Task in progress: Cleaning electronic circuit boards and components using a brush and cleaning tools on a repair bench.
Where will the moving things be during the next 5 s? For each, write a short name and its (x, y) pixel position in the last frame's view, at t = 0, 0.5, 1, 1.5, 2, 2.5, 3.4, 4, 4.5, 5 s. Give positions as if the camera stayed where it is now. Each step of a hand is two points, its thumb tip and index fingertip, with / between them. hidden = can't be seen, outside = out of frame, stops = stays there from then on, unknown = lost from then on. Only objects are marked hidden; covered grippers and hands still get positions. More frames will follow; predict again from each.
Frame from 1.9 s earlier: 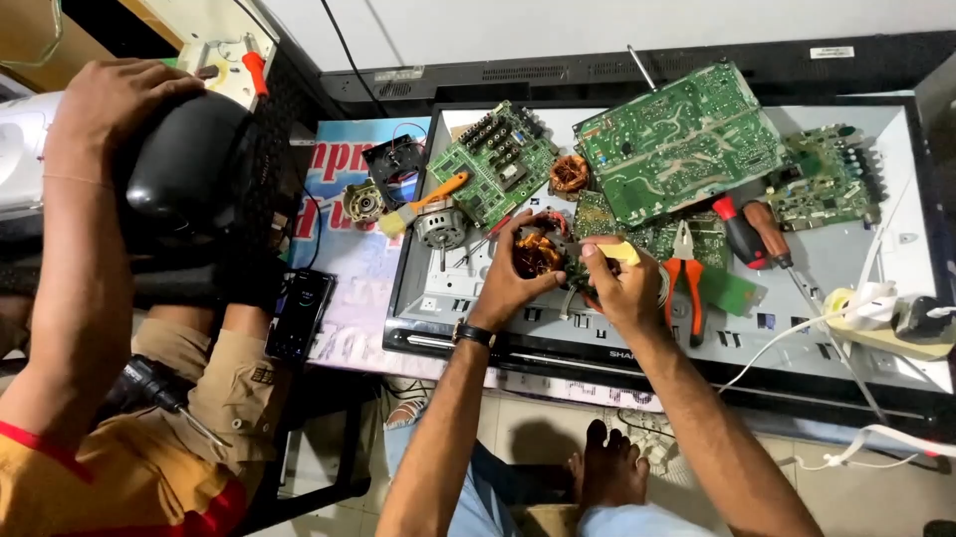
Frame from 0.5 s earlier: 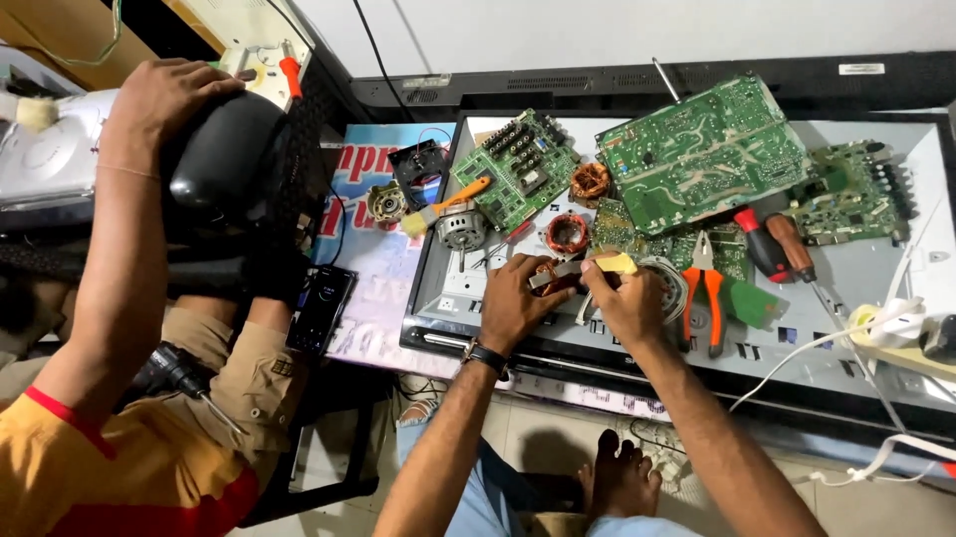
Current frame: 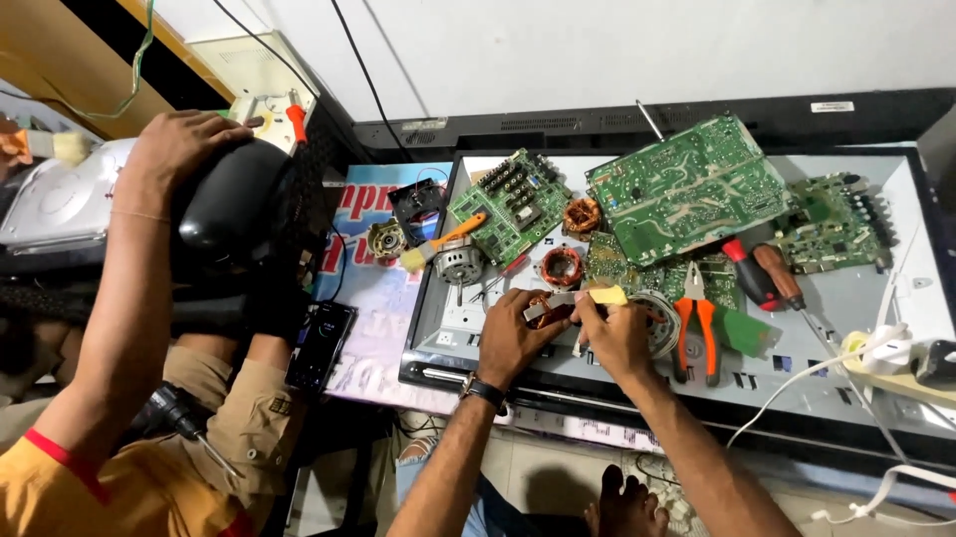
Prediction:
right hand: (577, 298)/(571, 322) (564, 308)/(562, 333) (570, 299)/(567, 323) (574, 296)/(574, 285) (572, 304)/(566, 305) (578, 294)/(574, 289) (568, 307)/(566, 337) (567, 308)/(562, 330) (573, 306)/(568, 331) (582, 300)/(576, 327)

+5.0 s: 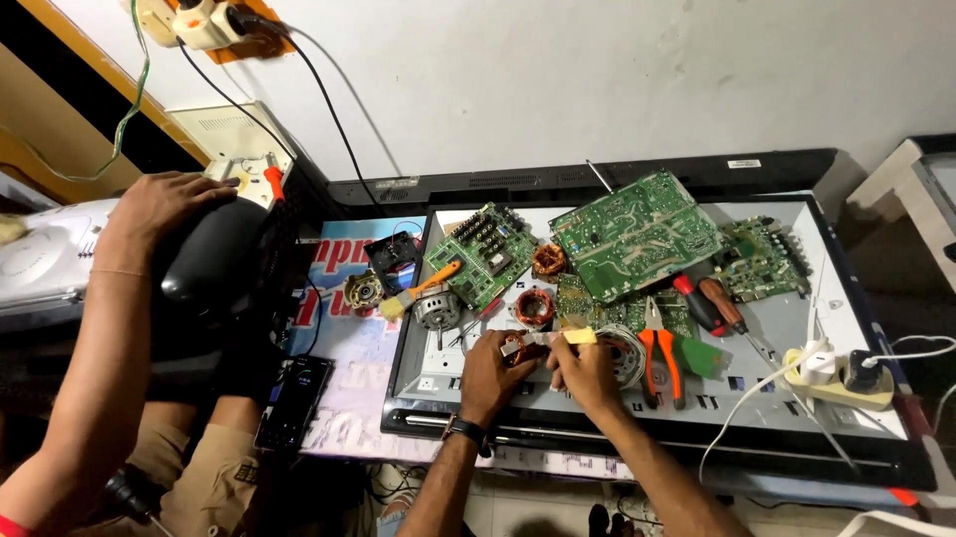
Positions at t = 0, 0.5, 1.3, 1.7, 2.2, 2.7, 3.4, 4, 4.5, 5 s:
copper-wound motor stator: (517, 349) (518, 345) (532, 333) (533, 333) (531, 335) (532, 334) (531, 343) (540, 332) stops
yellow-handled utility knife: (566, 337) (565, 349) (578, 339) (576, 337) (574, 338) (576, 340) (577, 329) stops
left hand: (537, 362)/(518, 340) (539, 361)/(521, 332) (554, 352)/(533, 323) (548, 349)/(526, 321) (547, 349)/(523, 323) (547, 352)/(525, 324) (545, 359)/(522, 334) (556, 353)/(536, 323) stops
right hand: (550, 338)/(546, 363) (550, 347)/(548, 373) (564, 342)/(562, 359) (559, 338)/(558, 359) (558, 341)/(554, 352) (560, 344)/(557, 351) (561, 332)/(560, 335) (568, 324)/(567, 349) stops

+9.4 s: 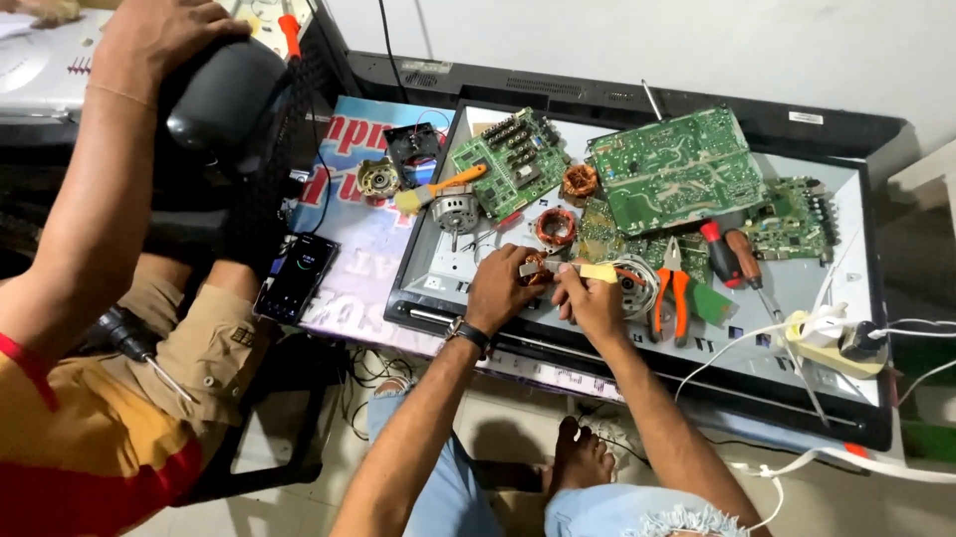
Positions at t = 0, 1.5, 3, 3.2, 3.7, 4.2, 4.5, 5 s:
left hand: (548, 292)/(536, 255) (549, 290)/(538, 254) (549, 292)/(537, 255) (550, 293)/(534, 249) (443, 485)/(445, 460) (445, 491)/(439, 474) (437, 486)/(430, 478) (447, 469)/(440, 460)
right hand: (564, 268)/(556, 283) (561, 272)/(554, 287) (565, 272)/(557, 286) (571, 269)/(561, 282) (566, 275)/(562, 285) (567, 267)/(560, 282) (564, 262)/(558, 277) (561, 281)/(573, 292)

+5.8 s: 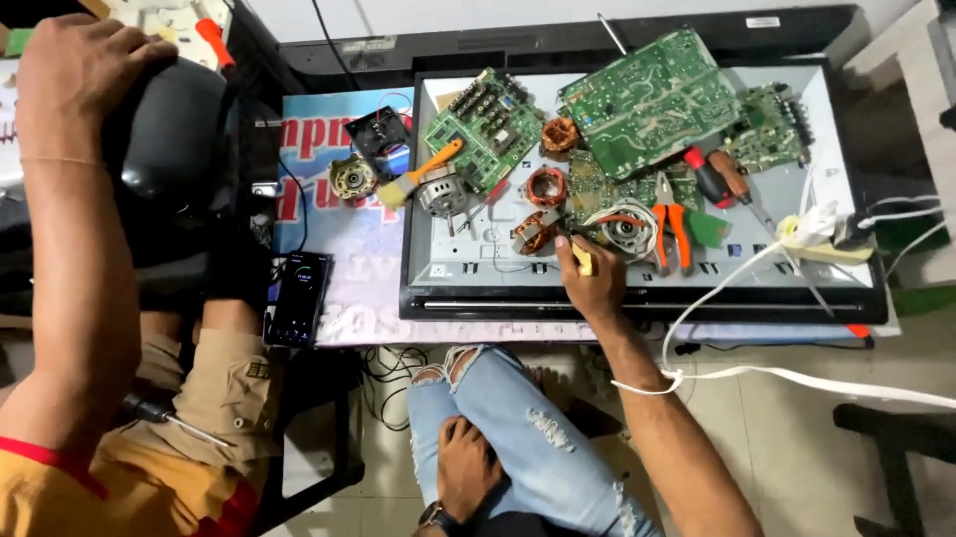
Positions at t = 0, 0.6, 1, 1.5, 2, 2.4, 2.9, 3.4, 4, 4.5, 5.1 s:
left hand: (502, 454)/(495, 434) (520, 490)/(501, 462) outside outside outside (539, 531)/outside outside (540, 491)/(548, 480) (524, 491)/(537, 467) (545, 482)/(560, 464) (519, 283)/(488, 244)
right hand: (564, 240)/(568, 263) (553, 244)/(557, 263) (552, 243)/(556, 260) (550, 245)/(555, 235) (556, 249)/(568, 264) (554, 250)/(562, 244) (551, 248)/(561, 269) (557, 251)/(566, 267) (555, 246)/(567, 236) (557, 257)/(562, 262) (562, 241)/(567, 255)

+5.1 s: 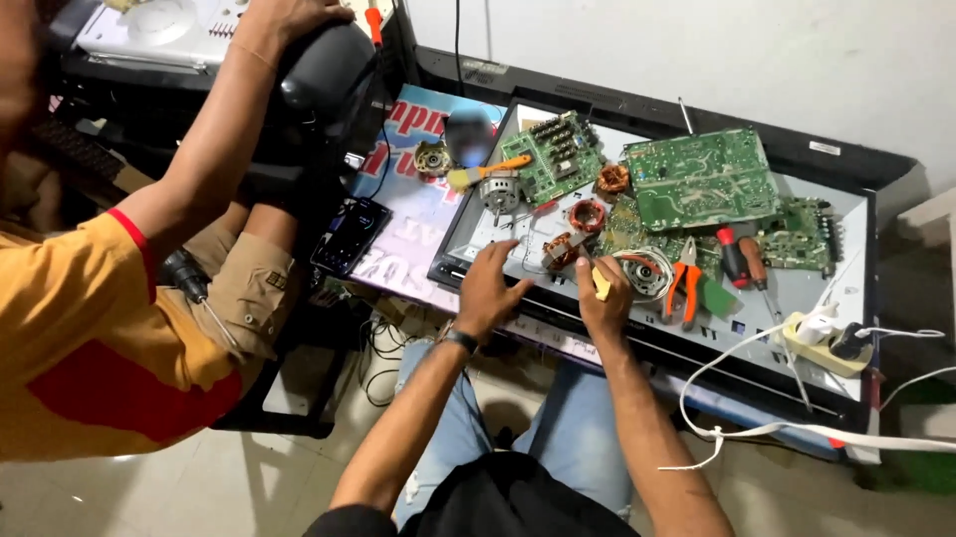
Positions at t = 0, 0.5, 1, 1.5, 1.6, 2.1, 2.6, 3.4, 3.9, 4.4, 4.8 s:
left hand: (532, 283)/(518, 241) (559, 279)/(555, 245) stops

